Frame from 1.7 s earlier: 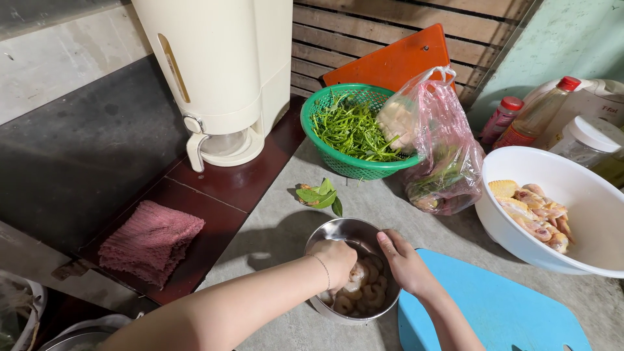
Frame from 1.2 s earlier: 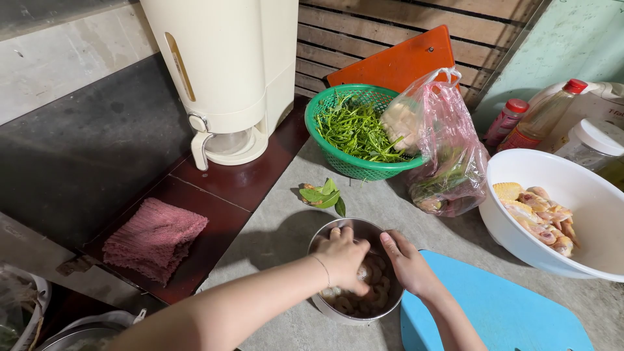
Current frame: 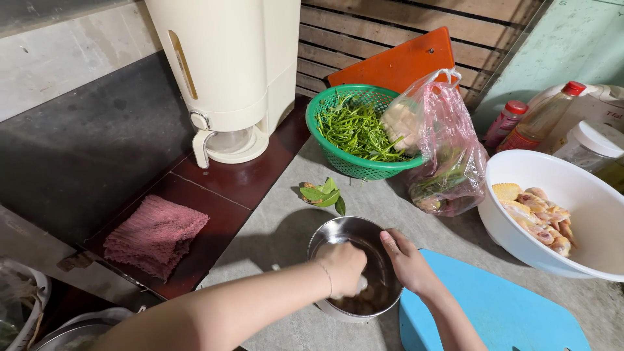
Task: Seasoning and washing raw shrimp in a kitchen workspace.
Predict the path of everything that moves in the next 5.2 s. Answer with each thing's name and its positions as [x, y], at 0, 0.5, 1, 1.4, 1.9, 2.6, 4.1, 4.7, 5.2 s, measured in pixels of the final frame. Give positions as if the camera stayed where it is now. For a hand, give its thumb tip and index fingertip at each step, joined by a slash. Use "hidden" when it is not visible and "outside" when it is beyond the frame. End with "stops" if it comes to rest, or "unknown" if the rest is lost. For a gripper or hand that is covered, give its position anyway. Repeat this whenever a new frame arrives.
left hand: [352, 283]/[348, 275] [358, 295]/[353, 253] [343, 280]/[345, 276] [336, 291]/[336, 247] [370, 262]/[370, 248] [336, 275]/[339, 271] [354, 291]/[358, 285] [346, 286]/[346, 263] [349, 303]/[370, 276]

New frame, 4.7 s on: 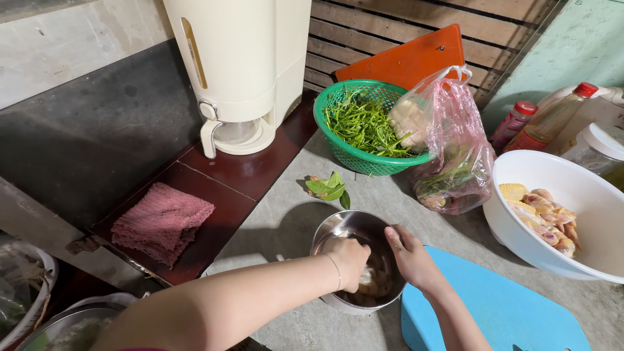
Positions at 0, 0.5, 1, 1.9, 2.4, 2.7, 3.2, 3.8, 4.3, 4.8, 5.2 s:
raw peeled shrimp: [367, 280] [371, 278] [349, 276] [359, 288] [344, 273] [359, 283] [362, 271] [363, 279] [364, 285] [369, 279] [360, 279]
left hand: [350, 280]/[351, 257] [353, 296]/[375, 271] [347, 263]/[355, 261] [347, 296]/[349, 300] [356, 264]/[359, 262] [363, 273]/[340, 242] [396, 286]/[382, 286] [361, 261]/[350, 241] [357, 280]/[370, 279] [343, 286]/[347, 245] [368, 238]/[361, 239]

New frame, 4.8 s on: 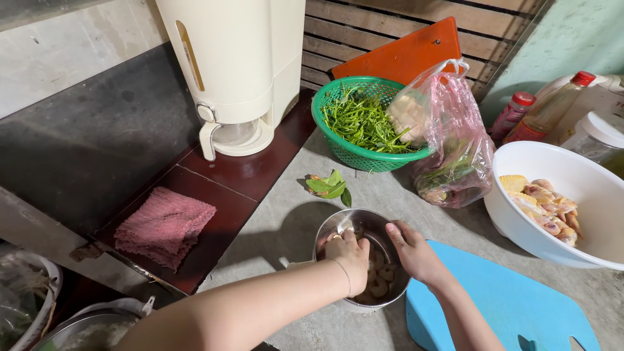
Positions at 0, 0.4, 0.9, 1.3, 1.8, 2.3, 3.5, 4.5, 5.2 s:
raw peeled shrimp: [374, 275] [365, 275] [354, 288] [346, 283] [370, 271] [364, 268] [348, 270] [362, 261] [365, 279]
left hand: [348, 283]/[350, 242] [372, 234]/[365, 236] [362, 297]/[368, 287] [376, 297]/[361, 288] [357, 262]/[345, 241] [389, 266]/[376, 278] [384, 289]/[377, 282] [392, 280]/[369, 291] [366, 251]/[361, 239]

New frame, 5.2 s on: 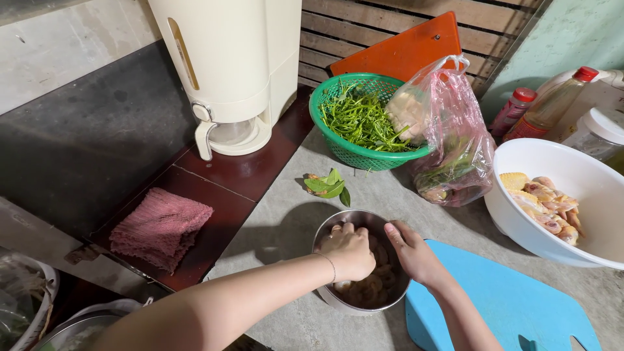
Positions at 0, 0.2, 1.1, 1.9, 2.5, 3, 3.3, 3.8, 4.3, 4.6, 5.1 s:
small steel pot with white handle: [362, 260] [362, 261] [362, 261] [362, 261] [370, 261] outside outside hidden hidden hidden hidden
raw peeled shrimp: [365, 280] [363, 284] [353, 275] [359, 273] [368, 273] outside outside hidden hidden hidden hidden
left hand: [365, 252]/[360, 240] [372, 257]/[374, 260] [356, 248]/[356, 238] [362, 254]/[369, 248] [366, 256]/[365, 249] outside unknown
right hand: [390, 228]/[384, 229] [390, 228]/[383, 229] [386, 223]/[386, 224] [392, 229]/[387, 232] [405, 246]/[403, 262] outside unknown

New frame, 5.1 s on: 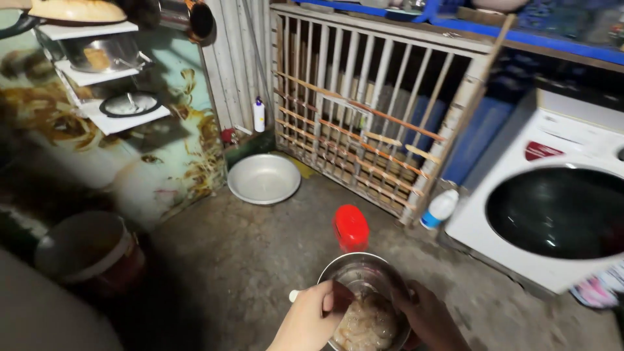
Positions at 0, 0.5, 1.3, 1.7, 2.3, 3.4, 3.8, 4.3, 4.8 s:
small steel pot with white handle: [364, 303] [324, 171] [275, 147] [264, 177] [267, 171] [262, 161] [264, 163] [248, 171] [251, 169]
raw peeled shrimp: [367, 323] [318, 160] hidden hidden [261, 166] stops
left hand: [341, 310]/[348, 300] [305, 141]/[310, 138] [249, 132]/[250, 135] [242, 142]/[243, 147] [250, 151]/[251, 153] [246, 178]/[248, 178] [248, 171]/[248, 174] [237, 168]/[237, 174] [242, 171]/[243, 179]
right hand: [398, 297]/[399, 295] [342, 164]/[345, 166] [287, 146]/[289, 144] [273, 173]/[275, 172] [272, 165]/[273, 165] [273, 164]/[264, 156] [274, 161]/[268, 152] [254, 165]/[252, 165] [255, 162]/[252, 161]

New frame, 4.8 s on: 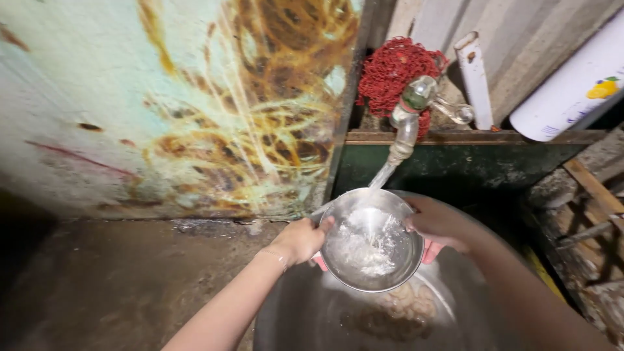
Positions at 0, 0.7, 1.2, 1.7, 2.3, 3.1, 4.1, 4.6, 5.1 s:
small steel pot with white handle: [371, 240] [443, 255] [342, 266] [243, 271] [291, 254] [288, 251] [302, 243] [314, 260] [322, 267]
raw peeled shrimp: [392, 312] [392, 312] [392, 312] [392, 312] [382, 294] [385, 324] [385, 324] [381, 327] [408, 315]
clear plastic tap handle: [447, 107] [447, 107] [447, 107] [447, 107] [447, 107] [447, 107] [431, 93] [432, 107] [432, 107]
left hand: [333, 225]/[319, 247] [389, 273]/[363, 210] [281, 276]/[275, 255] [195, 308]/[202, 337] [247, 282]/[240, 319] [246, 279]/[236, 318] [260, 259]/[249, 301] [269, 278]/[252, 316] [277, 285]/[258, 322]
right hand: [406, 229]/[396, 210] [484, 280]/[470, 249] [377, 242]/[369, 212] [382, 227]/[369, 225] [380, 329]/[380, 302] [347, 222]/[336, 213] [415, 101]/[467, 67] [393, 285]/[406, 261] [392, 334]/[382, 318]

